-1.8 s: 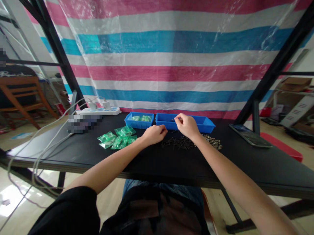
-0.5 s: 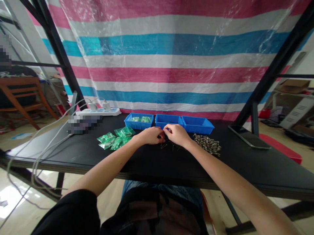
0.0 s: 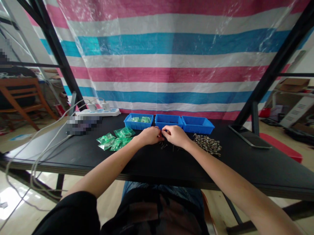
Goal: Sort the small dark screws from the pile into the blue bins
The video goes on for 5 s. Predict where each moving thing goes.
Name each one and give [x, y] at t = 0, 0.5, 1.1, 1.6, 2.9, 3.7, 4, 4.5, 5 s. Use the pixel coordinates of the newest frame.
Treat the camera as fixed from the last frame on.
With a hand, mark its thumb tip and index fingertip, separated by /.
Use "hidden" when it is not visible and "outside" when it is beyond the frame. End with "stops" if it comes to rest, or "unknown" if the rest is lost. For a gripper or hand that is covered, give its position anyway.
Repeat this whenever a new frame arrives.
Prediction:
left hand: [163, 138]/[160, 138] [160, 135]/[160, 136] [161, 129]/[161, 130] [161, 133]/[162, 133] [164, 133]/[165, 135] [163, 130]/[163, 134] [164, 130]/[164, 135] [164, 130]/[164, 136] [164, 130]/[163, 137]
right hand: [163, 132]/[162, 133] [162, 133]/[161, 134] [164, 132]/[163, 132] [165, 130]/[164, 132] [166, 129]/[167, 132] [166, 125]/[166, 127] [165, 126]/[166, 131] [168, 125]/[167, 129] [167, 127]/[166, 129]

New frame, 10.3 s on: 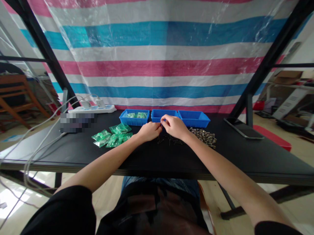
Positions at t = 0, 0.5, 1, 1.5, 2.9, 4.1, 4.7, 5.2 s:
right hand: [163, 121]/[161, 122] [163, 120]/[164, 126] [163, 120]/[164, 126] [164, 121]/[163, 126] [161, 124]/[162, 130] [160, 125]/[162, 130] [161, 123]/[160, 123] [162, 124]/[161, 126]

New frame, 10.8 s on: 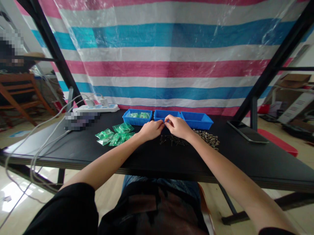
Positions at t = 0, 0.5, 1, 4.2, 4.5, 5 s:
right hand: [166, 123]/[165, 123] [166, 122]/[166, 126] [166, 123]/[166, 125] [179, 122]/[175, 120] [165, 120]/[163, 122] [166, 123]/[165, 123]

